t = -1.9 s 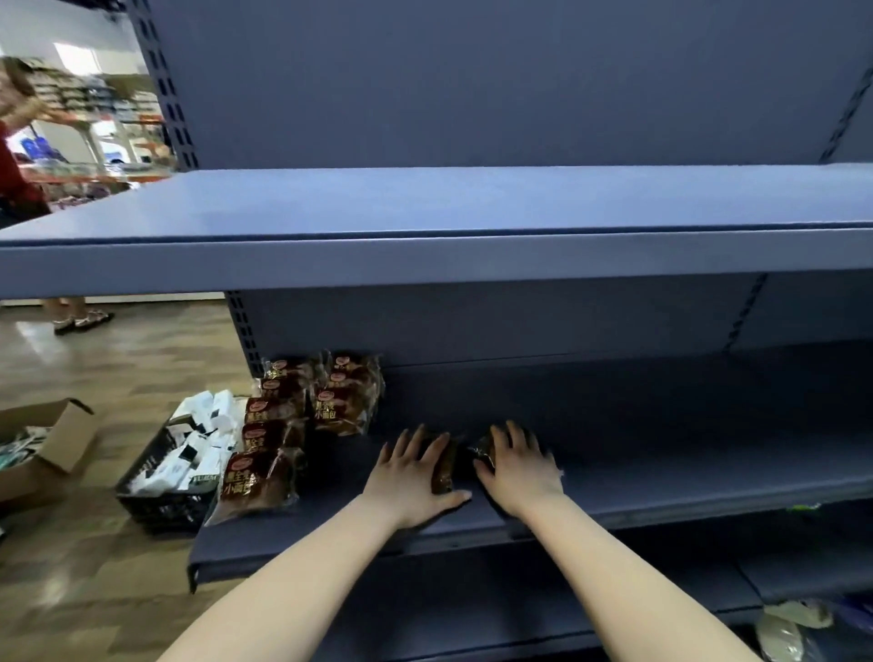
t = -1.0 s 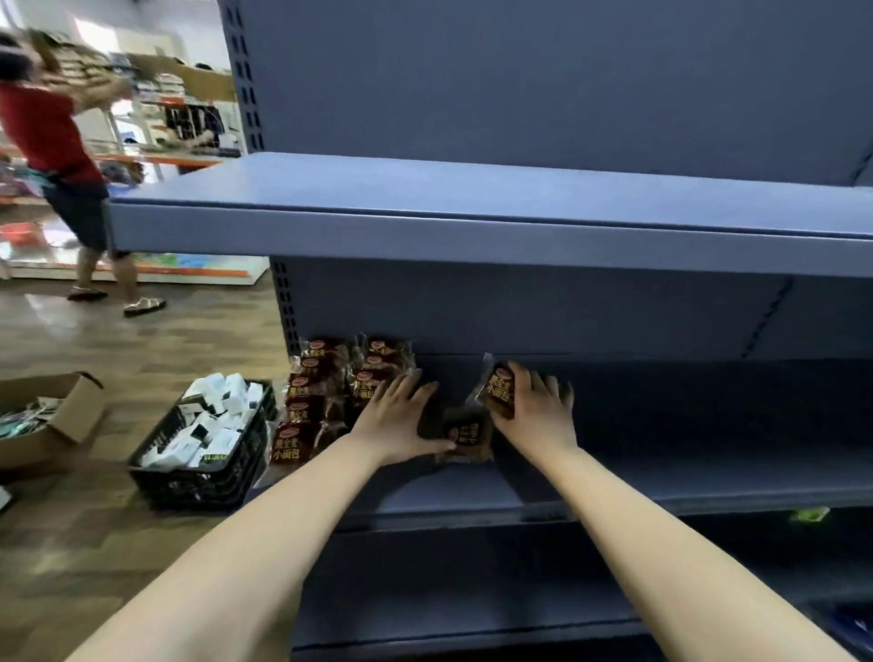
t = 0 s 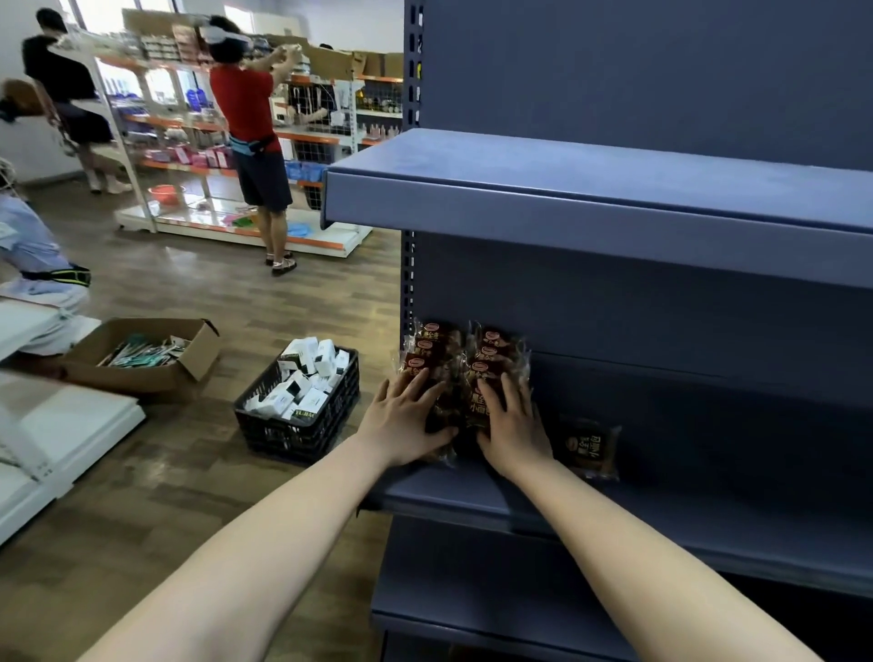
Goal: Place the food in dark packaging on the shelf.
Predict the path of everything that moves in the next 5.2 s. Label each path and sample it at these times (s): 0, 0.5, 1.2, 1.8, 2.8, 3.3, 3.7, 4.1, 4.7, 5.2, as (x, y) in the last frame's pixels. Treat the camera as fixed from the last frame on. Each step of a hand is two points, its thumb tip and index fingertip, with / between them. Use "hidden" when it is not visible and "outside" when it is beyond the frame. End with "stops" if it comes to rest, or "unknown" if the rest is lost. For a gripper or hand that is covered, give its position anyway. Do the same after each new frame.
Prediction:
dark brown bread packet: (587, 448) (587, 448) (587, 448) (603, 457) (571, 483) (564, 480) (520, 448) (486, 421) stops
left hand: (455, 425)/(444, 373) (456, 429)/(445, 372) (493, 418)/(477, 359) (621, 481)/(612, 416) (579, 512)/(575, 469) (546, 501)/(578, 434) (497, 464)/(495, 396) (443, 433)/(427, 384) (448, 446)/(429, 413) (450, 445)/(432, 411)
right hand: (479, 428)/(484, 374) (466, 426)/(484, 371) (520, 434)/(548, 374) (679, 495)/(723, 441) (593, 484)/(588, 441) (564, 512)/(572, 435) (532, 470)/(529, 414) (488, 444)/(495, 391) (483, 439)/(486, 389) (474, 442)/(475, 398)

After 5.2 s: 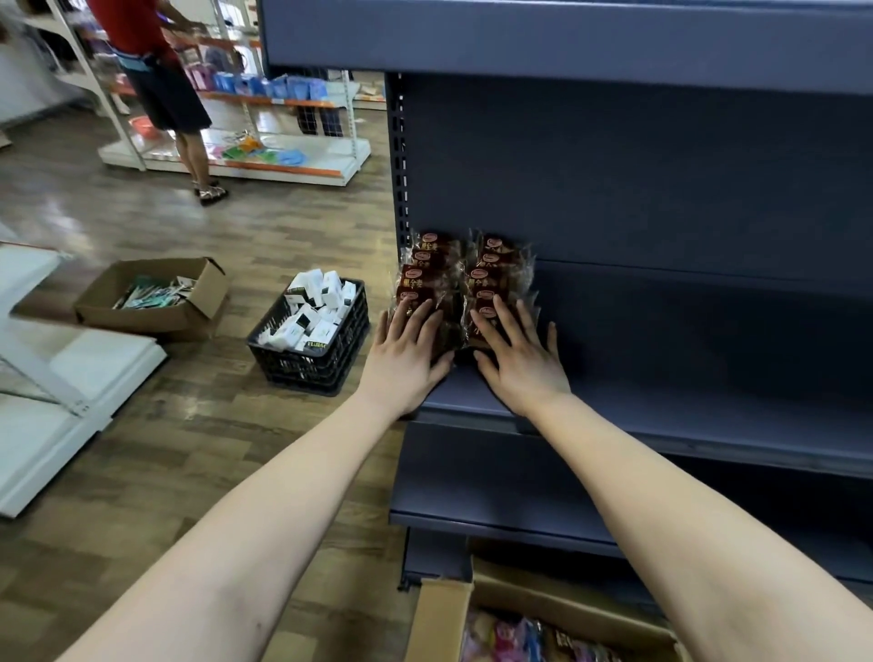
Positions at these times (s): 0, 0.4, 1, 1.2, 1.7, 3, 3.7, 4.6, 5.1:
dark brown bread packet: hidden hidden hidden hidden hidden hidden outside (665, 437) (678, 387)
dark brown bread packet: hidden hidden hidden hidden hidden outside outside (582, 469) (603, 409)
left hand: (450, 353)/(432, 322) (454, 348)/(428, 314) (556, 490)/(552, 448) (559, 533)/(551, 491) outside outside outside (591, 445)/(574, 401) (609, 379)/(577, 337)
right hand: (475, 350)/(476, 306) (490, 340)/(501, 297) (612, 441)/(612, 412) (607, 465)/(603, 433) outside/(586, 660) outside outside (653, 465)/(643, 384) (670, 406)/(670, 346)

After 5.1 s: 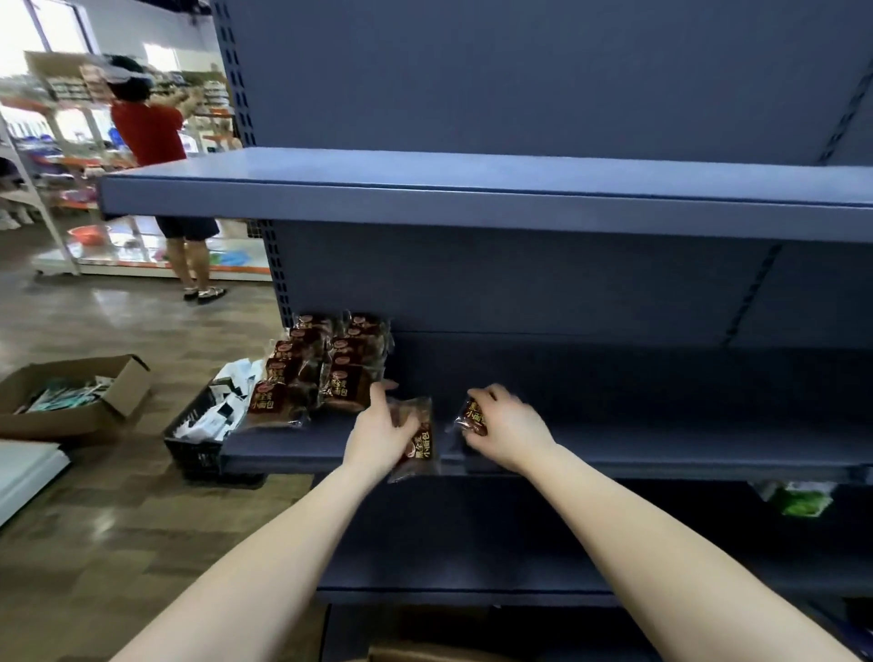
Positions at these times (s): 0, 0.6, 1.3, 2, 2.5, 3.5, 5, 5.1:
dark brown bread packet: (473, 416) (488, 403) (500, 397) (363, 392) (339, 410) (339, 398) (339, 411) (339, 411)
dark brown bread packet: (413, 438) (448, 405) (444, 396) (444, 396) (444, 396) (444, 396) (491, 432) (496, 428)
left hand: (415, 413)/(394, 384) (441, 376)/(438, 366) (432, 370)/(438, 361) (347, 360)/(353, 353) (299, 378)/(308, 373) (302, 413)/(295, 393) (489, 456)/(490, 388) (491, 451)/(502, 381)
right hand: (465, 430)/(468, 386) (469, 399)/(488, 367) (494, 413)/(527, 360) (355, 415)/(372, 345) (340, 464)/(354, 401) (323, 407)/(341, 365) (516, 461)/(511, 425) (511, 462)/(518, 417)

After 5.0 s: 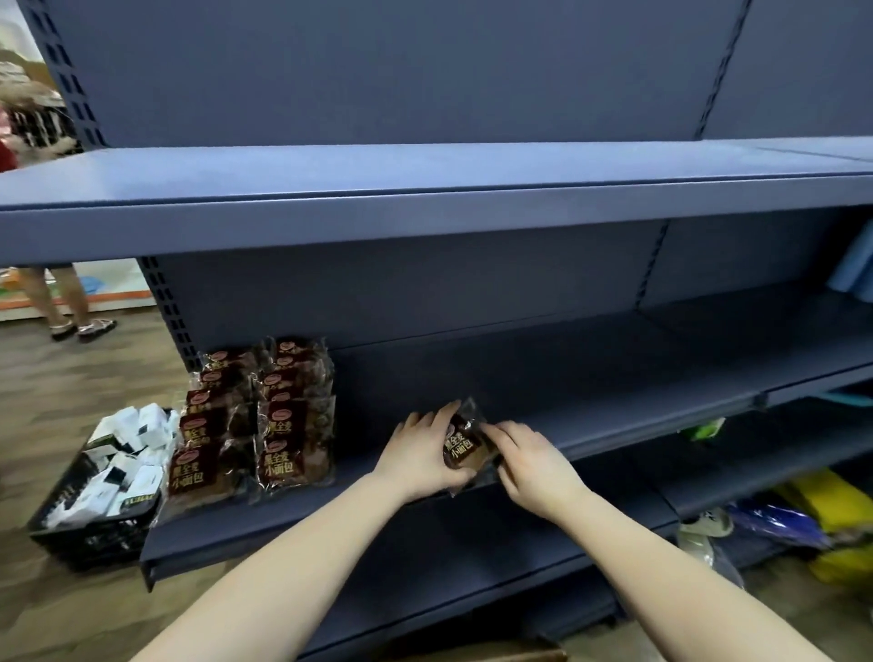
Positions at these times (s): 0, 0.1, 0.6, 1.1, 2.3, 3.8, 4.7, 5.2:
dark brown bread packet: (464, 441) (469, 435) (434, 411) (380, 373) (355, 354) (354, 352) (361, 357) (361, 357)
left hand: (474, 470)/(458, 396) (475, 465)/(469, 387) (409, 415)/(416, 360) (323, 383)/(296, 355) (285, 382)/(246, 355) (270, 404)/(236, 375) (404, 653)/(388, 614) outside
right hand: (502, 468)/(486, 430) (498, 471)/(491, 421) (448, 466)/(456, 419) (383, 386)/(382, 356) (329, 361)/(336, 351) (338, 367)/(341, 361) (477, 618)/(465, 581) outside

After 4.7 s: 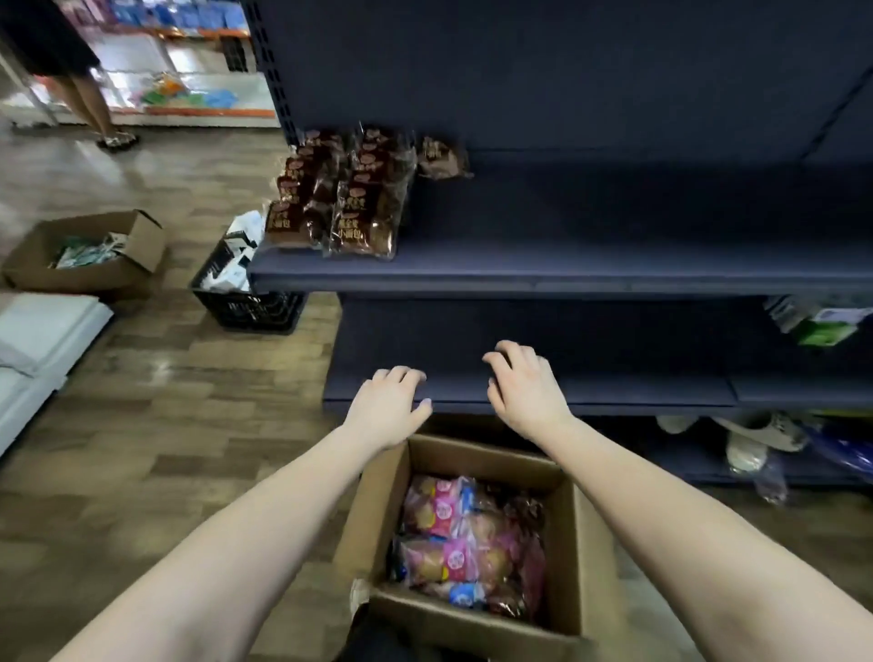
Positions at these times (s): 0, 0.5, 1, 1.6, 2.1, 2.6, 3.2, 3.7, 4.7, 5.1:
dark brown bread packet: (527, 512) (527, 512) (527, 512) (531, 510) (531, 513) (500, 446) (512, 264) (554, 240) (596, 224) (522, 135)
dark brown bread packet: (491, 496) (491, 496) (491, 496) (496, 498) (484, 497) (479, 443) (473, 271) (490, 241) (523, 232) (508, 226)
left hand: (429, 395)/(423, 371) (421, 541)/(418, 517) (467, 544)/(467, 520) (495, 518)/(504, 498) (476, 513)/(483, 503) (471, 444)/(478, 429) (465, 281)/(466, 268) (501, 276)/(506, 239) (539, 253)/(528, 195) (523, 138)/(507, 104)
right hand: (496, 395)/(493, 368) (495, 520)/(505, 500) (517, 554)/(526, 533) (523, 521)/(531, 492) (508, 529)/(524, 506) (484, 458)/(509, 431) (482, 284)/(520, 238) (542, 247)/(558, 203) (588, 248)/(631, 180) (516, 191)/(545, 99)

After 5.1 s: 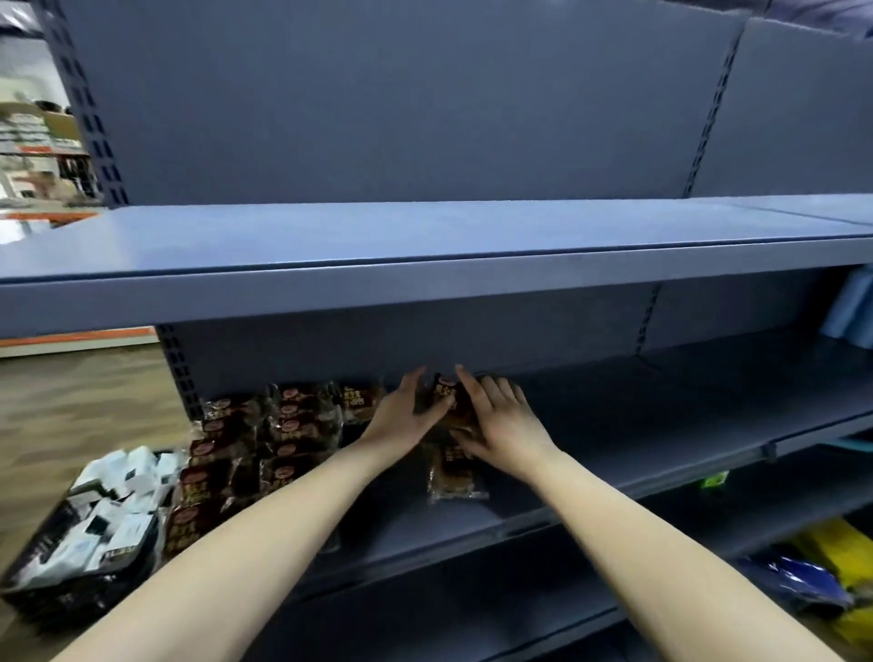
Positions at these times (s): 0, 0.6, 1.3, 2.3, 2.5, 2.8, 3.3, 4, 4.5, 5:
dark brown bread packet: (452, 400) (388, 421) (370, 409) stops
dark brown bread packet: (454, 470) (454, 470) (454, 470) (454, 470) (460, 470) (460, 471) (447, 461) (366, 425) stops
left hand: (452, 401)/(427, 367) (340, 422)/(326, 385) (334, 431)/(316, 394) (441, 462)/(430, 411) (475, 487)/(448, 427) (478, 479)/(446, 434) (428, 448)/(435, 427) (320, 437)/(301, 405) stops
right hand: (454, 445)/(463, 367) (398, 432)/(385, 393) (377, 431)/(366, 384) (472, 433)/(481, 396) (500, 449)/(512, 413) (510, 458)/(519, 435) (446, 493)/(459, 428) (392, 436)/(374, 393) (377, 440)/(371, 389) (395, 453)/(397, 399)

